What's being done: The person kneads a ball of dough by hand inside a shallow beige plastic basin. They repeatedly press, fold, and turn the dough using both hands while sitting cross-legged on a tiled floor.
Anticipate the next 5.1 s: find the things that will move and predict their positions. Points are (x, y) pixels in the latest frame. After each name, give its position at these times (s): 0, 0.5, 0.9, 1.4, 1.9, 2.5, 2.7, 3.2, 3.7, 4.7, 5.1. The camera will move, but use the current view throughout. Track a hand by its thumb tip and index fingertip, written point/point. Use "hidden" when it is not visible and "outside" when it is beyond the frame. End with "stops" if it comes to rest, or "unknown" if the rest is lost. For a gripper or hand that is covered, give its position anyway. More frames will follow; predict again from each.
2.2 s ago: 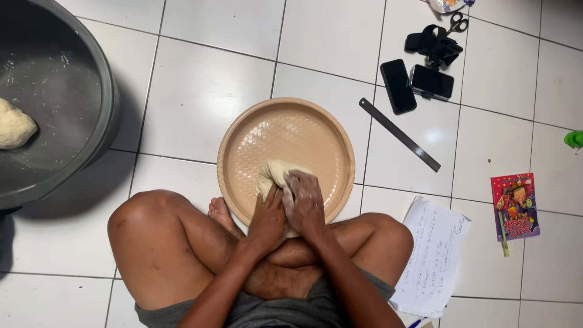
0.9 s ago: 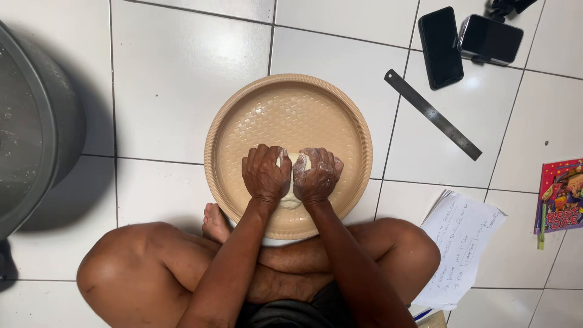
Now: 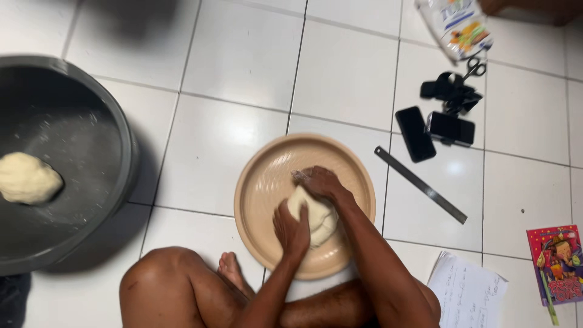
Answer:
pale dough ball: (312, 214) (301, 238) (313, 263) (310, 250) (310, 227) (310, 213) (310, 210) (312, 194) (321, 195) (311, 247) (312, 232)
shallow beige plastic basin: (304, 206) (294, 223) (298, 220) (298, 220) (299, 214) (299, 209) (299, 207) (302, 195) (314, 204) (305, 218) (305, 218)
left hand: (303, 204)/(287, 201) (306, 249)/(281, 229) (306, 227)/(304, 254) (300, 231)/(305, 230) (301, 205)/(298, 213) (297, 182)/(293, 166) (294, 179)/(291, 160) (288, 157)/(287, 148) (325, 215)/(289, 199) (312, 229)/(305, 237) (308, 217)/(304, 220)
right hand: (294, 172)/(297, 183) (298, 230)/(308, 219) (300, 302)/(303, 278) (322, 239)/(316, 232) (324, 210)/(319, 209) (320, 183)/(333, 170) (319, 175)/(326, 168) (310, 148)/(316, 160) (320, 142)/(320, 152) (320, 239)/(321, 240) (315, 221)/(318, 221)

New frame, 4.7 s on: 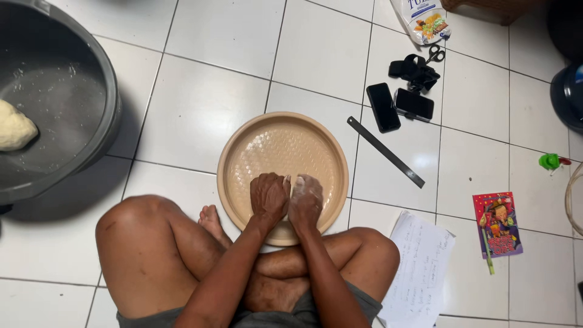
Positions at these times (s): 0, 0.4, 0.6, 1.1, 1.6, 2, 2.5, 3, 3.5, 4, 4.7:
pale dough ball: (288, 194) (288, 184) (289, 180) (288, 168) (289, 164) (289, 158) (296, 150) (288, 173) (292, 199) (286, 193) (285, 173)
shallow beige plastic basin: (282, 179) (282, 179) (284, 175) (283, 168) (284, 164) (285, 160) (293, 154) (291, 174) (280, 176) (280, 176) (283, 164)
left hand: (289, 178)/(283, 187) (286, 171)/(282, 174) (287, 160)/(281, 168) (287, 142)/(280, 132) (286, 131)/(281, 124) (284, 122)/(282, 122) (274, 127)/(271, 130) (289, 192)/(267, 168) (289, 176)/(284, 184) (281, 180)/(279, 182) (284, 149)/(279, 158)
right hand: (296, 184)/(297, 187) (292, 174)/(295, 175) (295, 159)/(297, 164) (299, 143)/(300, 143) (300, 136)/(301, 139) (297, 125)/(300, 137) (282, 108)/(287, 126) (284, 167)/(295, 163) (292, 221)/(299, 209) (294, 184)/(292, 180) (296, 153)/(294, 157)

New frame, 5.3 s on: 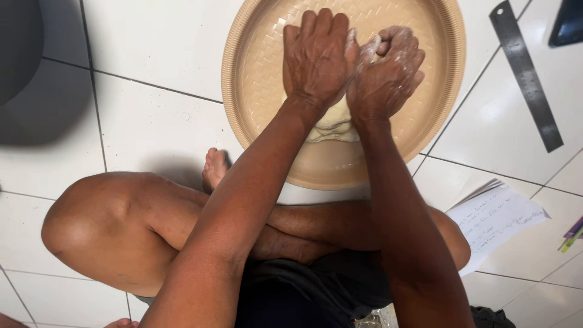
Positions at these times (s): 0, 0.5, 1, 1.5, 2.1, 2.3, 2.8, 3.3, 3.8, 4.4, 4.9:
pale dough ball: (337, 105) (345, 84) (329, 131) (328, 137) (329, 173) (311, 181) (313, 169) (315, 142) (320, 123) (330, 97) (344, 61)
shallow beige plastic basin: (343, 73) (347, 61) (316, 107) (316, 111) (318, 101) (318, 101) (318, 101) (319, 92) (325, 79) (332, 61) (345, 34)
left hand: (352, 39)/(341, 31) outside/(348, 18) (302, 67)/(300, 87) (344, 164)/(287, 127) (327, 146)/(318, 143) (300, 168)/(312, 163) (302, 154)/(313, 148) (316, 101)/(314, 104) (322, 67)/(315, 30) (329, 25)/outside outside
right hand: (365, 36)/(378, 42) outside/(393, 13) (367, 62)/(365, 71) (320, 80)/(351, 87) (332, 203)/(354, 194) (315, 145)/(322, 153) (320, 157)/(323, 145) (333, 110)/(334, 107) (345, 79)/(367, 53) (359, 34)/(385, 10) outside

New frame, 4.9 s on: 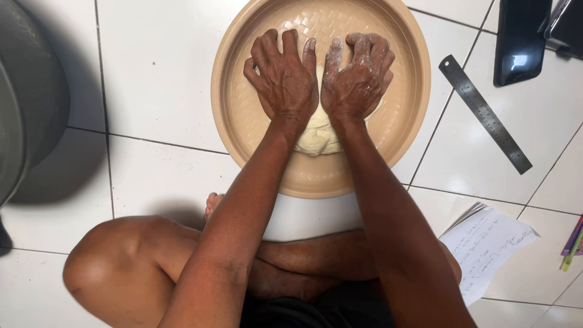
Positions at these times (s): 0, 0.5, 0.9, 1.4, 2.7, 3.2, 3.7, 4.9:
pale dough ball: (320, 114) (326, 146) (300, 193) (311, 217) (314, 162) (325, 139) (328, 129) (308, 171)
shallow beige plastic basin: (321, 89) (317, 130) (303, 168) (300, 173) (308, 132) (304, 119) (308, 114) (316, 147)
left hand: (311, 43)/(293, 38) (326, 182)/(284, 145) (306, 212)/(275, 181) (303, 188)/(299, 185) (304, 117)/(298, 106) (315, 107)/(301, 104) (314, 80)/(304, 92) (324, 196)/(277, 162)
right hand: (338, 43)/(347, 42) (342, 87)/(360, 92) (292, 207)/(311, 194) (335, 200)/(341, 188) (334, 123)/(338, 117) (319, 84)/(330, 97) (362, 84)/(350, 78) (301, 183)/(323, 168)

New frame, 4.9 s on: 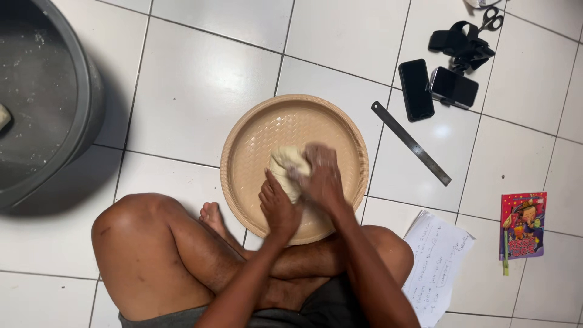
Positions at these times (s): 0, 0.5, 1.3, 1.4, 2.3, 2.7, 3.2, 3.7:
pale dough ball: (291, 170) (299, 201) (288, 184) (289, 181) (292, 147) (296, 137) (293, 119) (304, 126)
shallow beige plastic basin: (294, 169) (289, 167) (289, 167) (289, 167) (295, 143) (292, 135) (292, 127) (298, 138)
left hand: (303, 198)/(266, 170) (286, 185)/(285, 181) (280, 168)/(277, 163) (279, 164)/(276, 161) (278, 118)/(271, 127) (296, 105)/(289, 111) (297, 74)/(292, 77) (306, 132)/(278, 111)
right hand: (287, 170)/(302, 162) (307, 208)/(302, 210) (303, 167)/(302, 168) (304, 163)/(303, 165) (309, 118)/(311, 128) (309, 96)/(309, 116) (314, 100)/(314, 100) (293, 89)/(302, 101)

